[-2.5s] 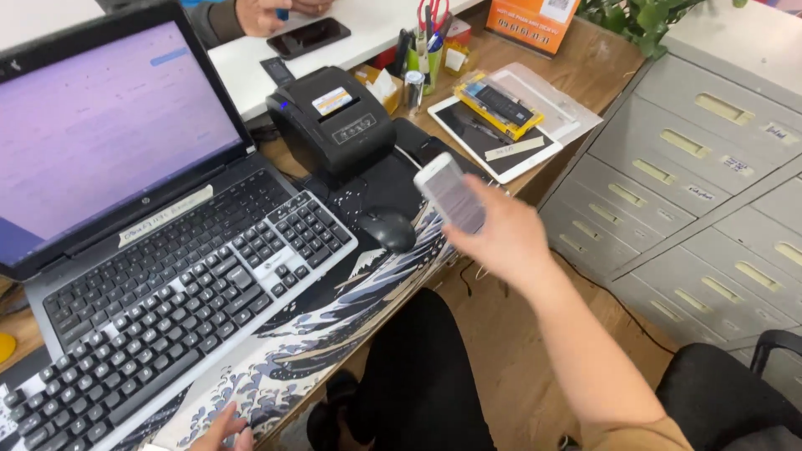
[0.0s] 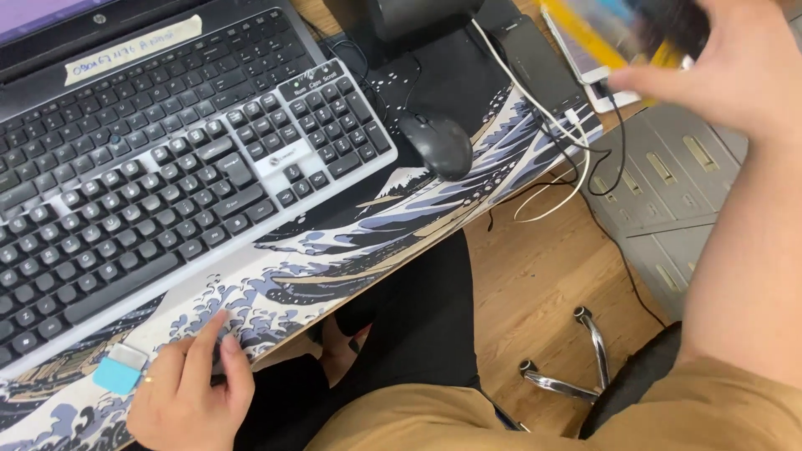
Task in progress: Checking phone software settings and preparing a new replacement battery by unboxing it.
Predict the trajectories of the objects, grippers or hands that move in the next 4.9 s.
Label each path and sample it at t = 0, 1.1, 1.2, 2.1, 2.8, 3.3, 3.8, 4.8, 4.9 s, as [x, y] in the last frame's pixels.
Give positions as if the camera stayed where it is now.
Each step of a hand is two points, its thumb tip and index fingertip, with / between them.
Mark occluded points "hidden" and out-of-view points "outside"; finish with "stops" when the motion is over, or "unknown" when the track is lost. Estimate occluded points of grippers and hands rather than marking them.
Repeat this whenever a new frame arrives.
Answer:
black phone battery: hidden [251, 345] [254, 348] [343, 241] [296, 282] [386, 218] [406, 223] [337, 326] [346, 329]
yellow and black battery box: hidden [230, 292] [232, 290] [247, 306] [251, 299] stops
clear plastic tray with blue strips: hidden [254, 292] [255, 292] [268, 310] [267, 313] [267, 313] [267, 313] [309, 327] [323, 303]
clear plastic lid: hidden [229, 288] [223, 287] [248, 304] [260, 422] [36, 437] [17, 431] stops
left hand: [219, 331]/[220, 310] [242, 348]/[235, 318] [241, 347]/[229, 322] [253, 373]/[185, 324] outside outside outside [294, 391]/[322, 407] [327, 395]/[345, 393]

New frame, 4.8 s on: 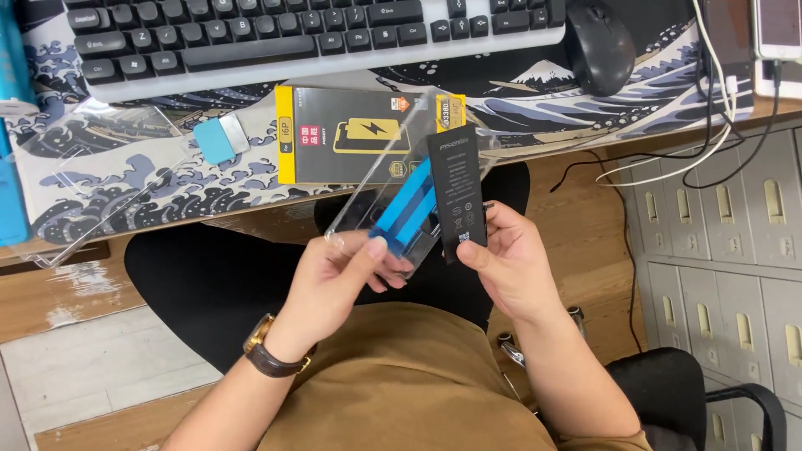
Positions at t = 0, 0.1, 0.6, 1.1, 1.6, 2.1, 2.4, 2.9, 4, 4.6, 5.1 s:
black phone battery: [456, 192] [466, 198] [506, 186] [459, 208] [438, 208] [139, 310] [45, 365] outside [321, 275] [618, 179] [707, 183]
yellow and black battery box: [370, 134] [370, 134] [370, 134] [370, 134] [370, 134] [370, 134] [370, 134] [370, 134] [370, 134] [372, 137] [380, 151]
clear plastic tray with blue strips: [403, 194] [426, 176] [438, 190] [442, 199] [423, 196] [147, 303] [55, 358] [29, 319] [323, 272] [630, 170] [683, 179]
clear plastic lid: [94, 182] [94, 182] [94, 182] [94, 182] [94, 182] [94, 182] [80, 191] [132, 180] [322, 262] [634, 162] [703, 171]
left hand: [383, 241]/[398, 269] [414, 257]/[429, 263] [433, 251]/[412, 205] [448, 228]/[414, 187] [426, 228]/[385, 174] [116, 320]/[116, 280] outside/[6, 334] outside [327, 298]/[320, 276] [418, 227]/[399, 153] [427, 203]/[440, 116]
right hand: [453, 242]/[459, 230] [459, 241]/[468, 232] [501, 237]/[513, 216] [475, 252]/[500, 176] [486, 235]/[477, 204] [262, 257]/[256, 242] [144, 243]/[64, 188] [165, 237]/[128, 219] [392, 284]/[391, 265] [605, 218]/[618, 202] [697, 206]/[704, 199]

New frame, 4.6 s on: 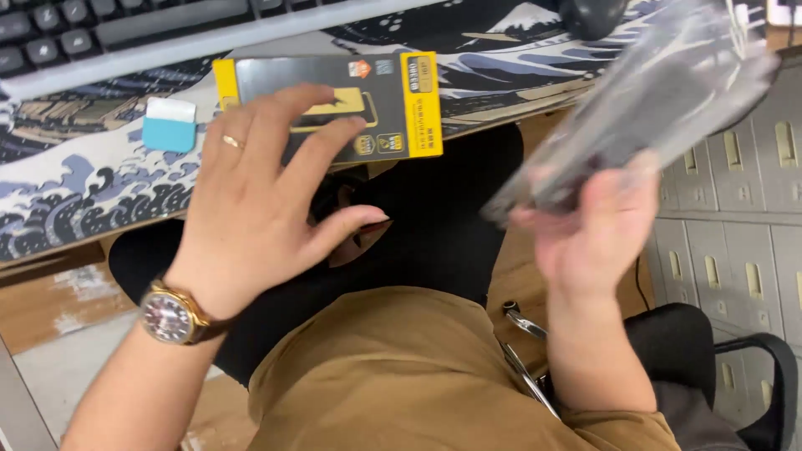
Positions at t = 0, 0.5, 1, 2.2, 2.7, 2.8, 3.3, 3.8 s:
black phone battery: [614, 135] [705, 133] [686, 121] hidden hidden hidden hidden hidden
yellow and black battery box: [330, 109] [345, 125] [351, 160] [240, 210] [125, 157] [152, 166] [284, 128] [381, 164]
clear plastic tray with blue strips: [629, 123] [720, 125] [704, 99] [513, 367] [435, 291] [424, 280] [386, 242] [520, 262]
clear plastic lid: [633, 113] [718, 117] [686, 92] [456, 318] [419, 265] [413, 257] [390, 224] [523, 249]
left hand: [385, 211]/[356, 126] [400, 180]/[403, 78] [453, 208]/outside [294, 206]/[205, 179] outside outside [102, 104]/outside [250, 156]/[198, 118]
right hand: [600, 182]/[616, 161] [708, 160]/[716, 150] [680, 147]/[665, 91] [515, 428]/[488, 368] [395, 300]/[374, 311] [398, 320]/[379, 312] [421, 264]/[418, 218] [504, 272]/[506, 221]

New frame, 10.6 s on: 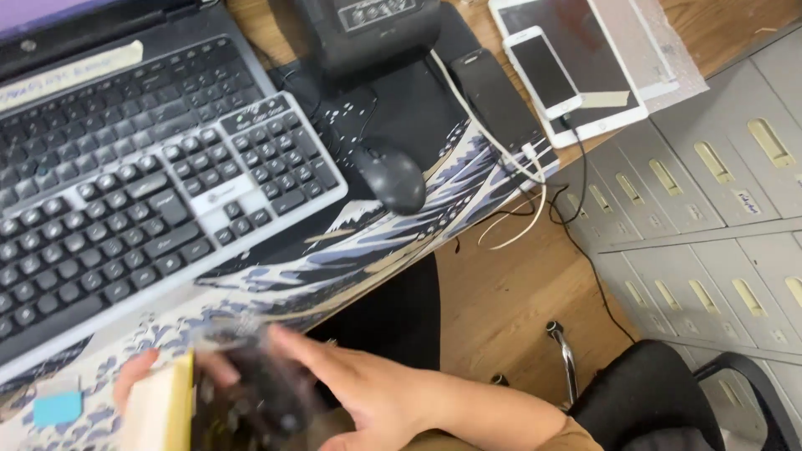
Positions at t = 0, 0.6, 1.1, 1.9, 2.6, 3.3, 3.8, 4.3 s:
black phone battery: hidden [358, 390] outside hidden hidden hidden hidden hidden
yellow and black battery box: [188, 407] outside outside outside outside outside outside outside
clear plastic tray with blue strips: [257, 388] [353, 379] outside outside hidden hidden hidden hidden
clear plastic lid: [257, 388] [350, 374] outside outside hidden hidden hidden hidden
left hand: [167, 421]/[150, 358] outside outside outside outside/[249, 428] outside outside outside
right hand: outside/[285, 332] [389, 413]/[378, 325] outside/[305, 435] [267, 450]/[272, 440] outside/[318, 443] outside/[341, 446] outside/[323, 438] outside

